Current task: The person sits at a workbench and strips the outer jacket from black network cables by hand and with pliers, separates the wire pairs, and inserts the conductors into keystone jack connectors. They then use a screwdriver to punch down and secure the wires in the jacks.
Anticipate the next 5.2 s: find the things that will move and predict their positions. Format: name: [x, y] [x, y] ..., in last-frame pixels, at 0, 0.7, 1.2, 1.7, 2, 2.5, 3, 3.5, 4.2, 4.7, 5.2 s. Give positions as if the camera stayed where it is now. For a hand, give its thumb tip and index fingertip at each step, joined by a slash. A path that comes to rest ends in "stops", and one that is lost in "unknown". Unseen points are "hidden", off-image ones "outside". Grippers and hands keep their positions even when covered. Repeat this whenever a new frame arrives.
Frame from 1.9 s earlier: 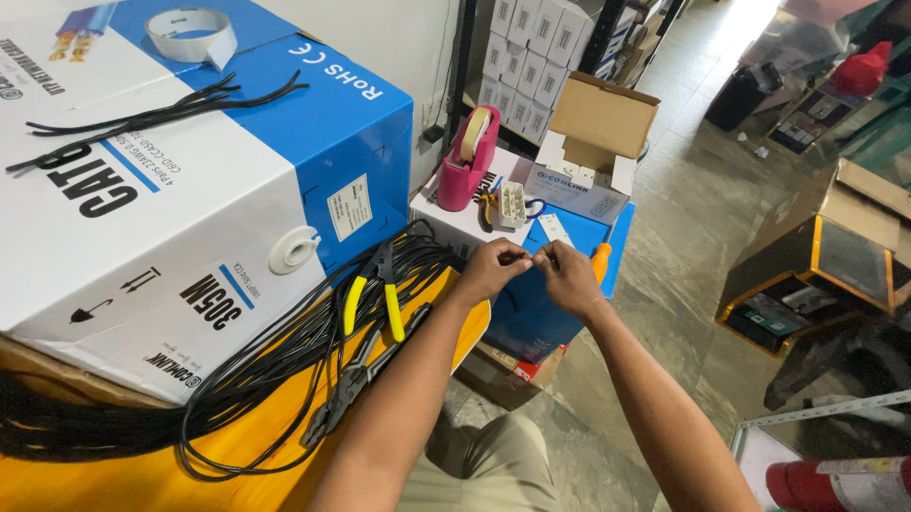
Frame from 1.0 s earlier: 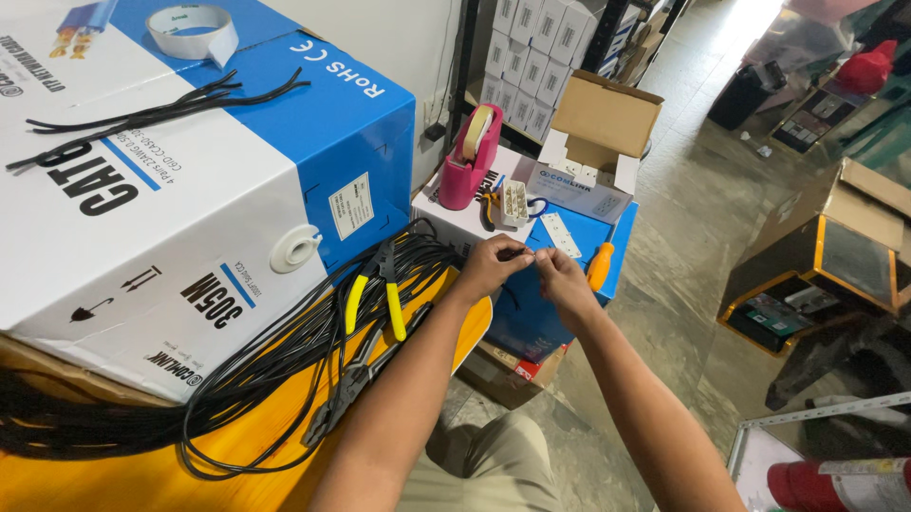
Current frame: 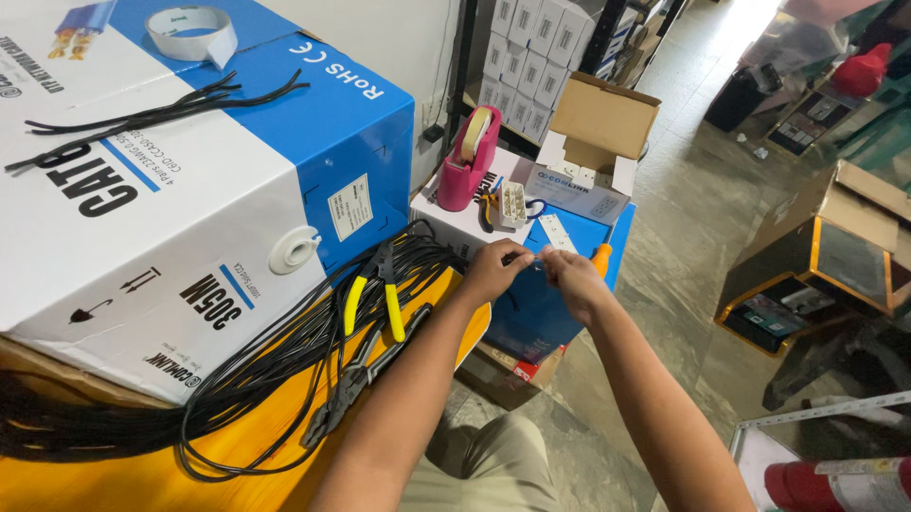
short black cable piece: [515, 259] [514, 261] [504, 245] [482, 240] [480, 239] [472, 241] [488, 241] [486, 238] [484, 238] [476, 236] [480, 251]
small orange and black pliers: [487, 208] [487, 208] [487, 208] [487, 208] [487, 208] [496, 191] [578, 232] [604, 219] [617, 246] [564, 205] [554, 200]
orange-handled screwdriver: [601, 259] [601, 259] [601, 259] [601, 259] [601, 259] [601, 259] [601, 259] [601, 259] [604, 256] [548, 213] [502, 222]
left hand: [530, 259]/[528, 256] [532, 261]/[527, 260] [514, 242]/[514, 239] [475, 229]/[480, 229] [470, 228]/[473, 227] [460, 223]/[464, 221] [489, 227]/[490, 228] [487, 226]/[488, 228] [487, 228]/[490, 231] [474, 223]/[480, 226] [478, 227]/[483, 230]
right hand: [546, 247]/[537, 261] [540, 250]/[536, 265] [524, 227]/[526, 225] [495, 196]/[504, 187] [488, 211]/[502, 181] [494, 204]/[504, 205] [602, 242]/[582, 232] [622, 209]/[604, 206] [582, 262]/[633, 245] [537, 224]/[573, 200] [539, 213]/[564, 187]

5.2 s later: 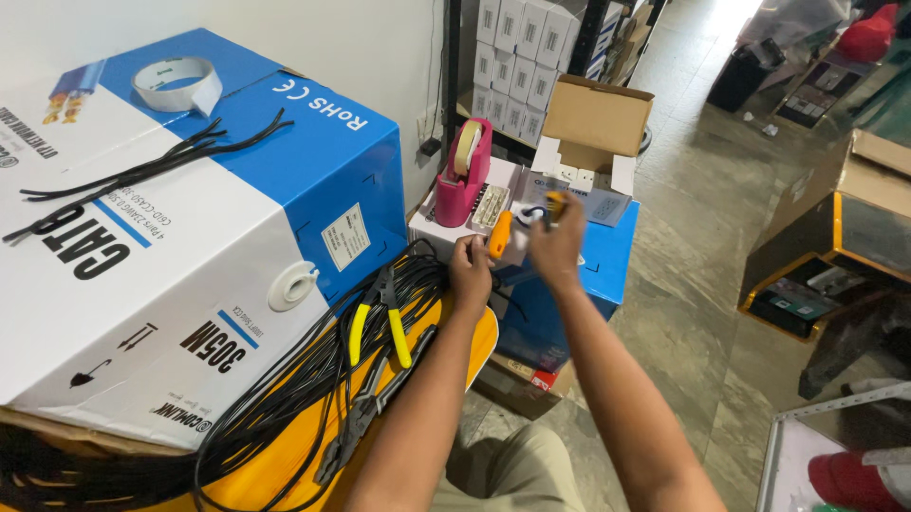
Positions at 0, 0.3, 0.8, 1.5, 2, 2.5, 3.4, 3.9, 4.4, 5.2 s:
short black cable piece: [484, 262] [491, 268] [491, 291] [483, 267] [479, 260] [467, 240] [484, 237] [492, 243] [498, 256] [496, 256]
small orange and black pliers: [554, 205] [635, 214] [619, 237] [611, 239] [630, 263] [628, 290] [536, 251] [543, 239] [545, 240] [538, 239]
left hand: [480, 238]/[486, 240] [486, 239]/[491, 240] [473, 234]/[479, 237] [451, 219]/[452, 219] [448, 212]/[448, 215] [456, 209]/[463, 213] [493, 228]/[495, 229] [508, 239]/[509, 237] [517, 256]/[518, 249] [511, 252]/[505, 248]
right hand: [540, 218]/[563, 190] [616, 219]/[634, 198] [607, 241]/[630, 225] [596, 255]/[621, 238] [605, 265]/[626, 265] [604, 290]/[625, 295] [544, 241]/[511, 250] [528, 252]/[523, 247] [527, 244]/[521, 251] [520, 240]/[515, 252]

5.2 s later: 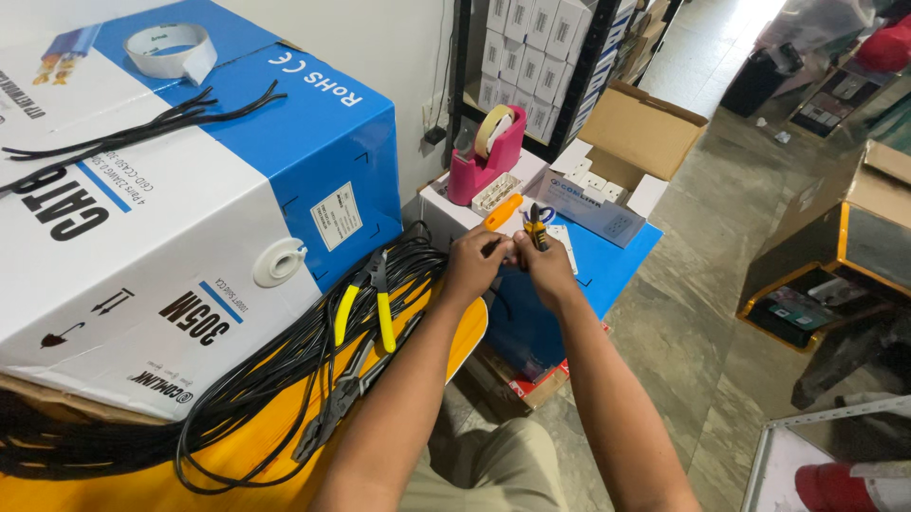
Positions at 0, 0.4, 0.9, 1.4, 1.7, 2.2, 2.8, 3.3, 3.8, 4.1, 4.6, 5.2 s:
short black cable piece: [494, 247] [499, 255] [506, 257] [507, 269] [505, 260] [483, 247] [488, 247] [488, 247] [487, 245] [489, 243] [496, 248] [495, 261]
small orange and black pliers: [537, 232] [546, 238] [552, 230] [550, 237] [548, 235] [539, 249] [520, 253] [522, 253] [524, 252] [527, 250] [536, 247] [525, 255]
left hand: [509, 243]/[504, 239] [514, 250]/[519, 254] [517, 251]/[527, 256] [520, 264]/[525, 275] [522, 257]/[518, 254] [500, 233]/[505, 236] [509, 239]/[513, 235] [510, 239]/[511, 243] [507, 238]/[504, 246] [505, 236]/[507, 243] [501, 232]/[510, 224] [510, 244]/[514, 239]
right hand: [519, 233]/[514, 245] [526, 242]/[521, 247] [540, 233]/[527, 233] [527, 249]/[529, 240] [527, 240]/[524, 235] [542, 244]/[514, 249] [518, 256]/[512, 277] [516, 258]/[512, 275] [511, 253]/[516, 276] [510, 249]/[518, 274] [522, 245]/[510, 257] [510, 261]/[513, 271]

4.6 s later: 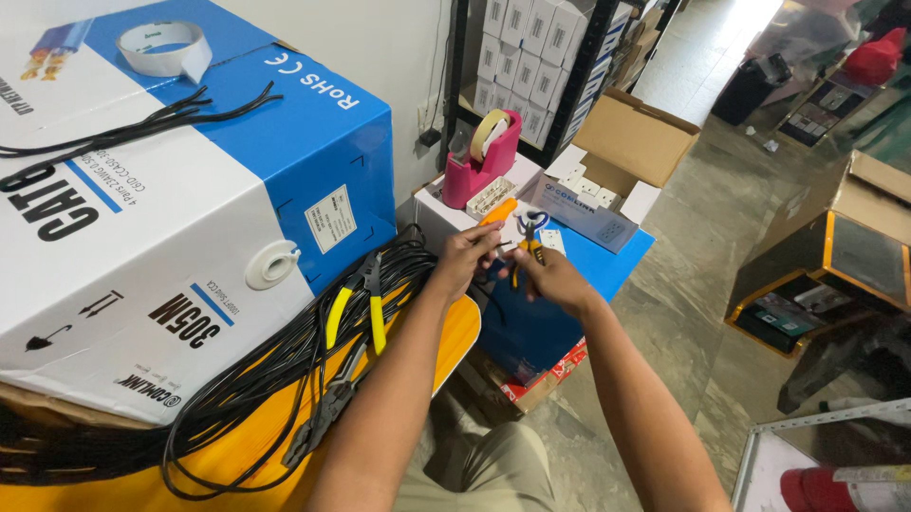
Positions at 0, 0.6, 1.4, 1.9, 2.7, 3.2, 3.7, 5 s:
short black cable piece: [490, 252] [489, 265] [486, 267] [486, 268] [485, 266] [484, 255] [472, 251] [463, 234]
small orange and black pliers: [530, 252] [518, 259] [516, 258] [518, 258] [520, 257] [521, 258] [524, 286] [586, 259]
left hand: [495, 236]/[504, 228] [504, 248]/[508, 243] [502, 247]/[505, 241] [503, 248]/[506, 243] [503, 246]/[507, 241] [493, 235]/[499, 235] [464, 216]/[473, 222] [463, 219]/[464, 211]
right hand: [516, 249]/[504, 261] [504, 265]/[506, 275] [505, 267]/[513, 272] [505, 263]/[523, 278] [506, 260]/[516, 275] [505, 251]/[508, 282] [511, 290]/[527, 272] [506, 222]/[495, 199]

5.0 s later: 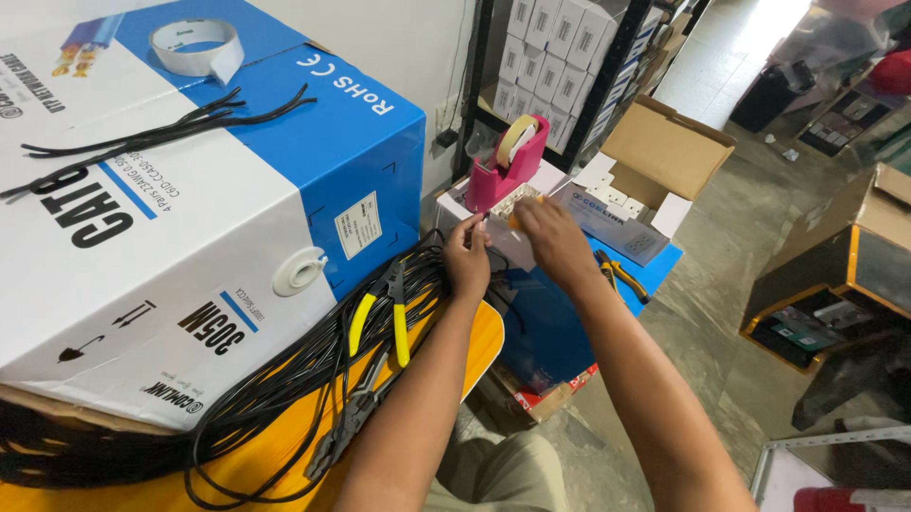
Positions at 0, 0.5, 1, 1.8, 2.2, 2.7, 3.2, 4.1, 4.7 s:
short black cable piece: [483, 239] [482, 234] [488, 239] [492, 242] [496, 246] [498, 245] [496, 240] [497, 237] [513, 232]
orange-handled screwdriver: [521, 215] [543, 157] [534, 201] [528, 216] [529, 217] [532, 217] [589, 128] [577, 134] [586, 131]
white socket base with metal terminals: [511, 201] [511, 201] [509, 217] [510, 234] [512, 228] [514, 226] [517, 228] [522, 227] [532, 223]
left hand: [483, 224]/[484, 216] [485, 225]/[486, 215] [493, 230]/[493, 222] [492, 239]/[502, 229] [495, 243]/[507, 231] [496, 249]/[507, 235] [495, 245]/[506, 234] [499, 246]/[508, 233] [518, 232]/[516, 228]
right hand: [528, 229]/[518, 206] [529, 174]/[544, 159] [520, 221]/[522, 208] [527, 238]/[529, 204] [525, 238]/[534, 204] [524, 237]/[537, 205] [579, 131]/[622, 82] [563, 140]/[602, 93] [573, 143]/[607, 92]

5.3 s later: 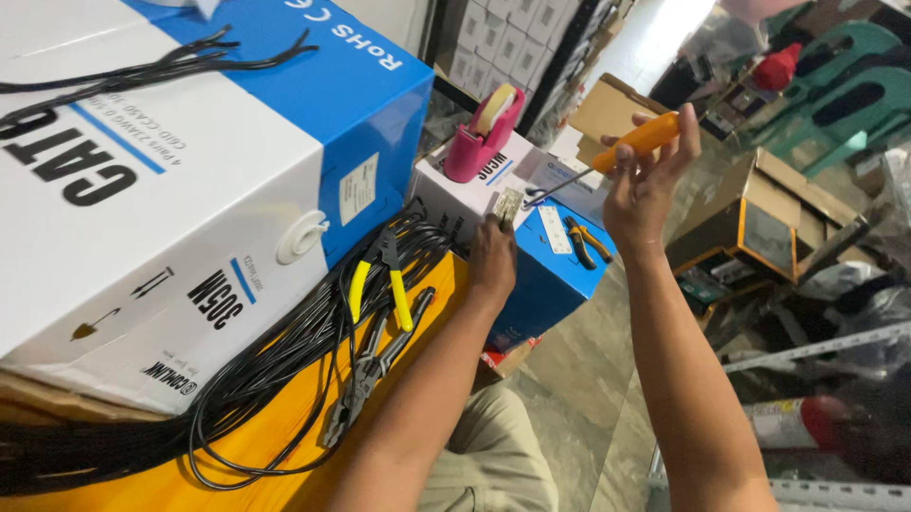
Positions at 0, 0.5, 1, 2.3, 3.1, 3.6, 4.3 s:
short black cable piece: [503, 230] [495, 227] [501, 234] [470, 214] [485, 221] stops
orange-handled screwdriver: [636, 142] [661, 181] [542, 219] [540, 215] [543, 220] [538, 224] [535, 226]
white socket base with metal terminals: [507, 206] [504, 205] [515, 197] [487, 188] [509, 190] stops
left hand: [507, 235]/[505, 224] [506, 232]/[506, 224] [512, 233]/[507, 217] [495, 212]/[482, 195] [501, 219]/[489, 224] [497, 218]/[490, 215] [504, 218]/[495, 219]
right hand: [620, 145]/[680, 117] [641, 181]/[699, 153] [518, 215]/[521, 214] [515, 212]/[528, 205] [518, 211]/[528, 210] [514, 213]/[524, 217] [511, 215]/[520, 216]

